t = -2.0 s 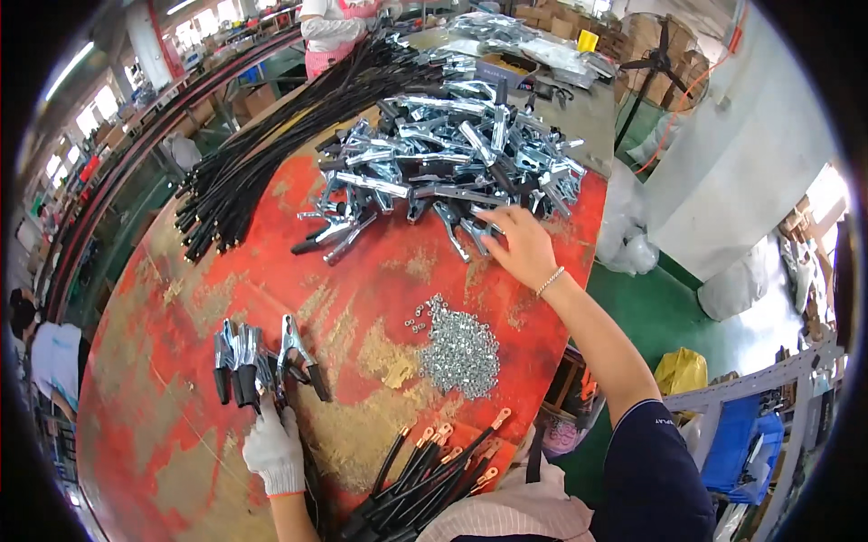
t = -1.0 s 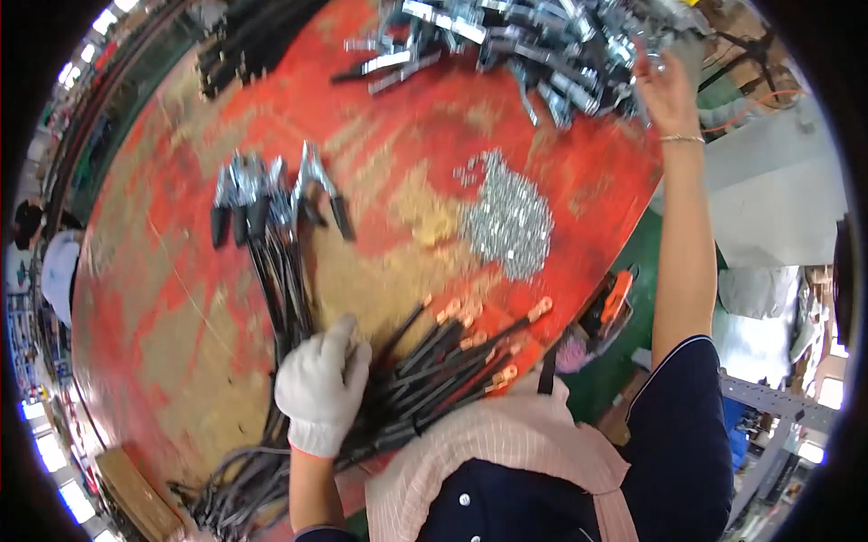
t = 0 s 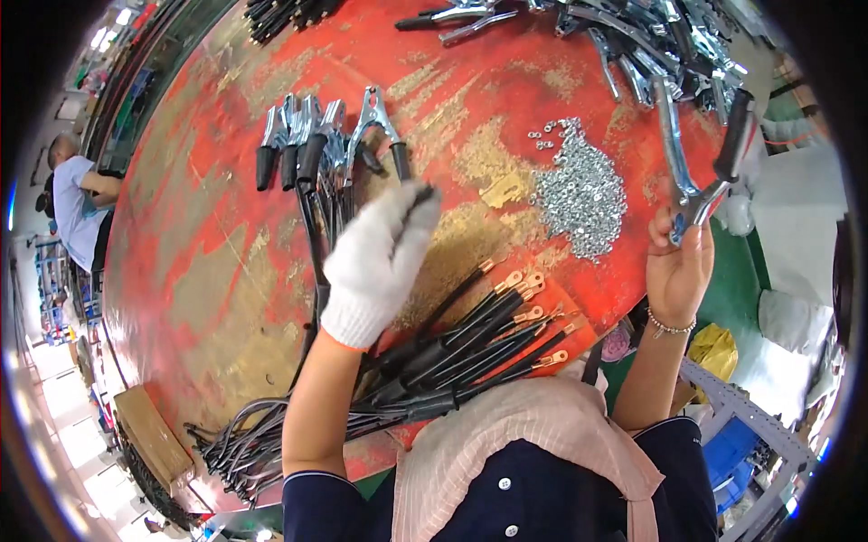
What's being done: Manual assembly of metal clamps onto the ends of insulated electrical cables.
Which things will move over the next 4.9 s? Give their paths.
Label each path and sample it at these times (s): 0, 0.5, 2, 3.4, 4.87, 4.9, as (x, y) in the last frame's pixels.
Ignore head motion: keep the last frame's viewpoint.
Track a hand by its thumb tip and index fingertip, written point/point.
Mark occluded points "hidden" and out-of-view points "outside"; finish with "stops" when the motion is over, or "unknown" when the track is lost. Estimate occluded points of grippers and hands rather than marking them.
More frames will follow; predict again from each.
metal clamp with black grip: (696, 201) (651, 211) (587, 240) (569, 211) (505, 165) (506, 165)
black cable with copper lug: (418, 203) (455, 211) (499, 260) (486, 261) (465, 243) (466, 243)
left hand: (421, 213)/(421, 193) (457, 220)/(466, 217) (498, 269)/(501, 245) (484, 275)/(486, 244) (468, 249)/(469, 221) (469, 250)/(469, 222)
right hand: (696, 229)/(684, 186) (676, 226)/(658, 188) (599, 256)/(586, 208) (537, 225)/(518, 224) (490, 231)/(482, 216) (489, 232)/(480, 216)

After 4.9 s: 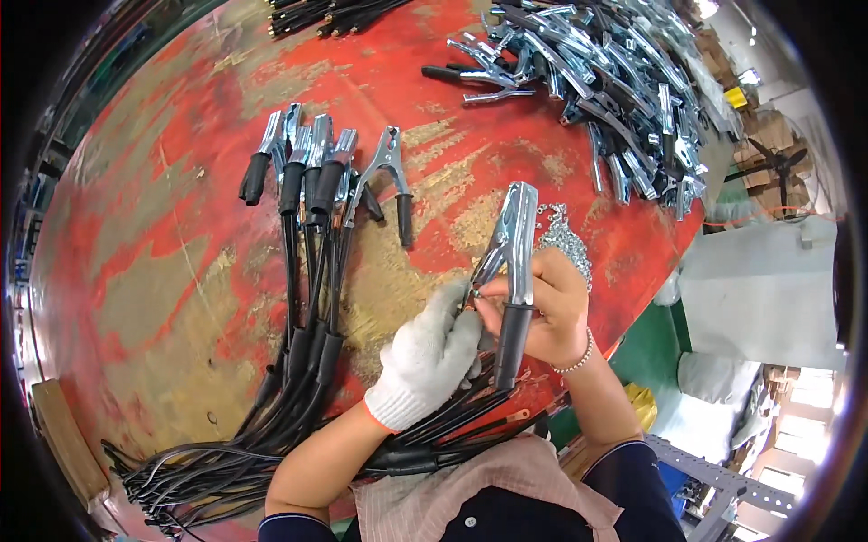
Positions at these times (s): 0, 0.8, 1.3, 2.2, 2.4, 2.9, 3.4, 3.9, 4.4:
metal clamp with black grip: (515, 244) (513, 243) (516, 245) (519, 248) (519, 250) (523, 257) (439, 133) (429, 148) (429, 148)
metal clamp with black grip: hidden hidden hidden hidden hidden hidden (695, 123) (667, 108) (706, 173)
black cable with copper lug: (462, 310) (457, 313) (463, 313) (461, 313) (462, 315) (465, 315) (355, 214) (322, 278) (322, 278)
left hand: (468, 318)/(465, 289) (468, 319)/(464, 286) (466, 320)/(465, 289) (467, 321)/(462, 290) (464, 324)/(460, 295) (468, 326)/(467, 290) (340, 219)/(326, 172) (336, 285)/(340, 246) (385, 318)/(404, 292)
right hand: (488, 303)/(491, 289) (477, 304)/(485, 289) (492, 313)/(488, 298) (489, 327)/(486, 301) (493, 326)/(489, 301) (490, 327)/(490, 313) (506, 286)/(515, 281) (646, 119)/(674, 110) (714, 173)/(729, 159)

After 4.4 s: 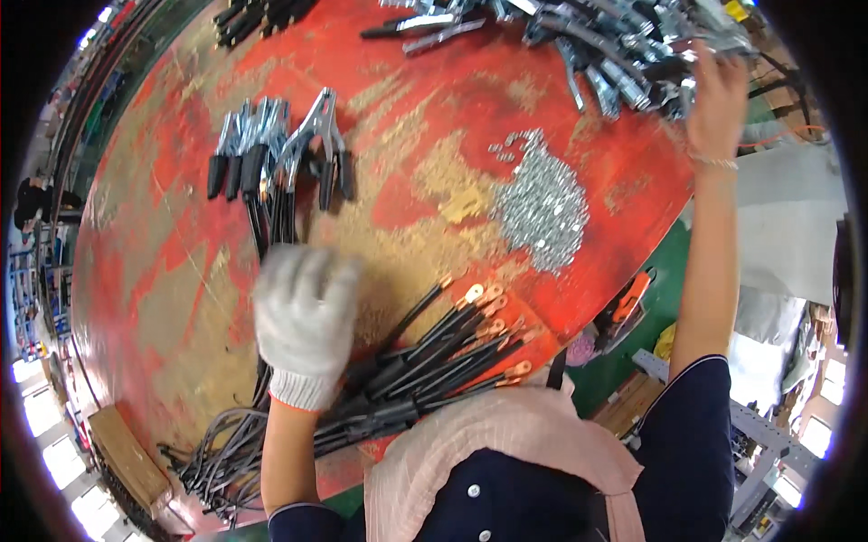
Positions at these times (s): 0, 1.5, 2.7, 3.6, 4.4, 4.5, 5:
metal clamp with black grip: (682, 61) (644, 256) (516, 252) (415, 185) (443, 212) (448, 218) (468, 229)
black cable with copper lug: hidden (399, 337) (421, 294) (399, 273) hidden hidden hidden
left hand: (343, 288)/(351, 260) (395, 347)/(407, 364) (442, 295)/(429, 305) (406, 255)/(423, 256) (414, 260)/(427, 257) (414, 260)/(428, 255) (418, 266)/(422, 241)
right hand: (692, 60)/(705, 41) (625, 299)/(641, 216) (509, 315)/(514, 228) (546, 155)/(549, 132) (503, 158)/(516, 154) (504, 153)/(517, 151) (442, 240)/(429, 227)

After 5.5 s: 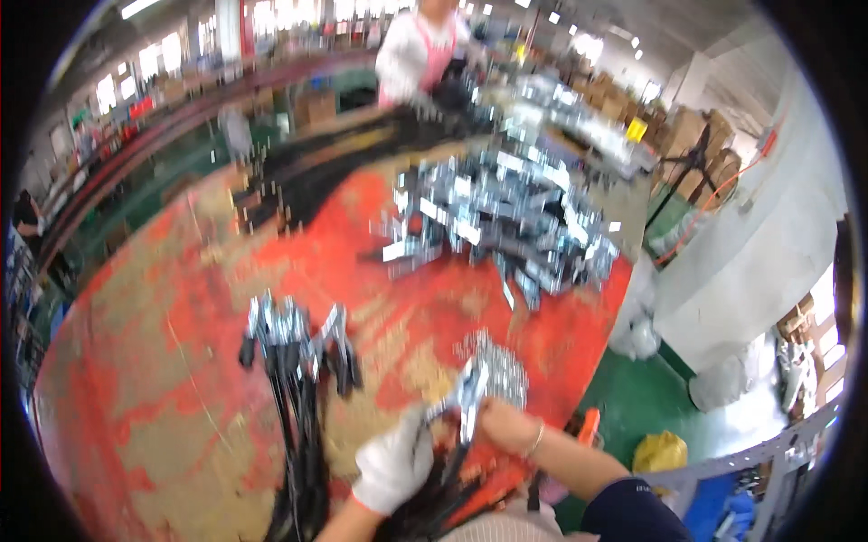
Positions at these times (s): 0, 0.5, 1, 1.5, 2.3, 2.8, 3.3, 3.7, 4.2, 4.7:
metal clamp with black grip: (469, 390) (405, 378) (412, 378) (417, 377) (430, 378) stops
black cable with copper lug: (427, 416) (415, 419) (403, 421) (406, 425) (415, 424) stops
small silver nut: hidden (455, 397) (455, 403) (455, 401) (419, 411) stops
left hand: (423, 431)/(426, 410) (400, 421)/(409, 409) (406, 421)/(411, 407) (409, 421)/(409, 405) (419, 428)/(418, 408) (419, 427)/(420, 408) (419, 430)/(419, 409) (411, 429)/(415, 413) (417, 428)/(419, 409) (418, 430)/(416, 409)
right hand: (455, 411)/(445, 404) (466, 402)/(467, 393) (464, 408)/(466, 401) (463, 407)/(466, 401) (427, 414)/(424, 405) (425, 418)/(421, 406) (423, 421)/(423, 408) (424, 420)/(423, 411) (435, 425)/(425, 412) (438, 428)/(425, 413)

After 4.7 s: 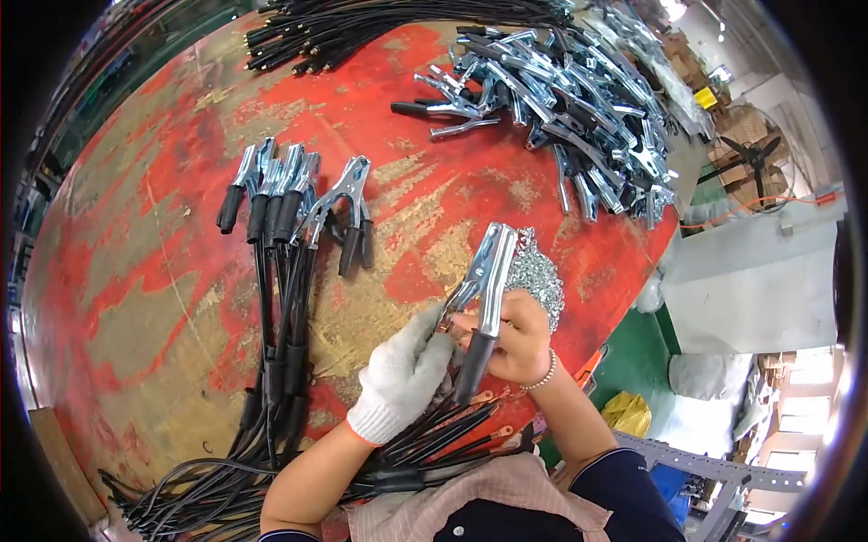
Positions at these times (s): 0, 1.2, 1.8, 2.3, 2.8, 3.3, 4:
metal clamp with black grip: (490, 278) (207, 206) (206, 230) stops
metal clamp with black grip: (586, 195) (578, 193) (627, 205) (600, 307) (540, 323) (539, 342) (535, 338)
black cable with copper lug: (437, 333) (259, 289) (293, 309) stops
black cable with copper lug: hidden hidden (430, 363) (376, 325) (432, 355) (439, 360) (451, 353)
left hand: (442, 340)/(442, 308) (244, 264)/(232, 247) (428, 369)/(413, 364) (392, 324)/(397, 339) (446, 363)/(440, 361) (448, 368)/(434, 376) (452, 358)/(449, 346)
right hand: (464, 340)/(458, 320) (571, 218)/(586, 193) (650, 220)/(626, 206) (620, 308)/(593, 291) (554, 315)/(538, 299) (552, 341)/(540, 316) (548, 339)/(533, 318)

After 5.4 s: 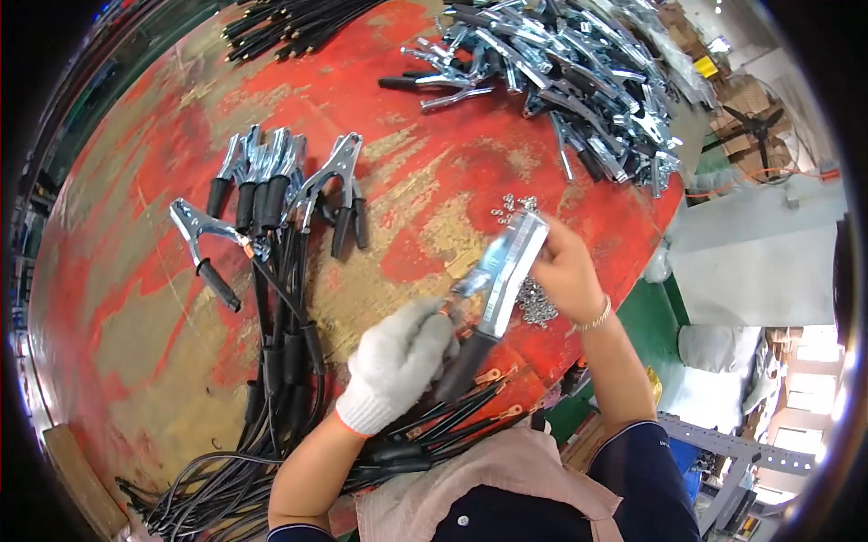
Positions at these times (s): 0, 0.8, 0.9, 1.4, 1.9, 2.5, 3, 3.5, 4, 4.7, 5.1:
metal clamp with black grip: (507, 268) (543, 303) (544, 303) (401, 237) (477, 248) (486, 251) stops
black cable with copper lug: (439, 314) (459, 337) (450, 338) (441, 328) (431, 318) stops
small silver nut: hidden hidden hidden (483, 270) (460, 306) (441, 305) stops
left hand: (443, 325)/(443, 311) (456, 348)/(460, 327) (450, 345)/(453, 308) (411, 301)/(421, 290) (436, 325)/(437, 291) (439, 328)/(438, 293) (439, 328)/(438, 296) (441, 329)/(440, 293) (439, 329)/(445, 300) (437, 327)/(436, 295) (436, 329)/(435, 295)
right hand: (511, 252)/(508, 245) (505, 303)/(471, 261) (513, 304)/(480, 266) (492, 275)/(497, 267) (468, 314)/(475, 299) (455, 312)/(456, 299) (454, 314)/(455, 300) (453, 315)/(454, 302) (451, 315)/(451, 300) (458, 334)/(460, 316) (466, 337)/(460, 311)

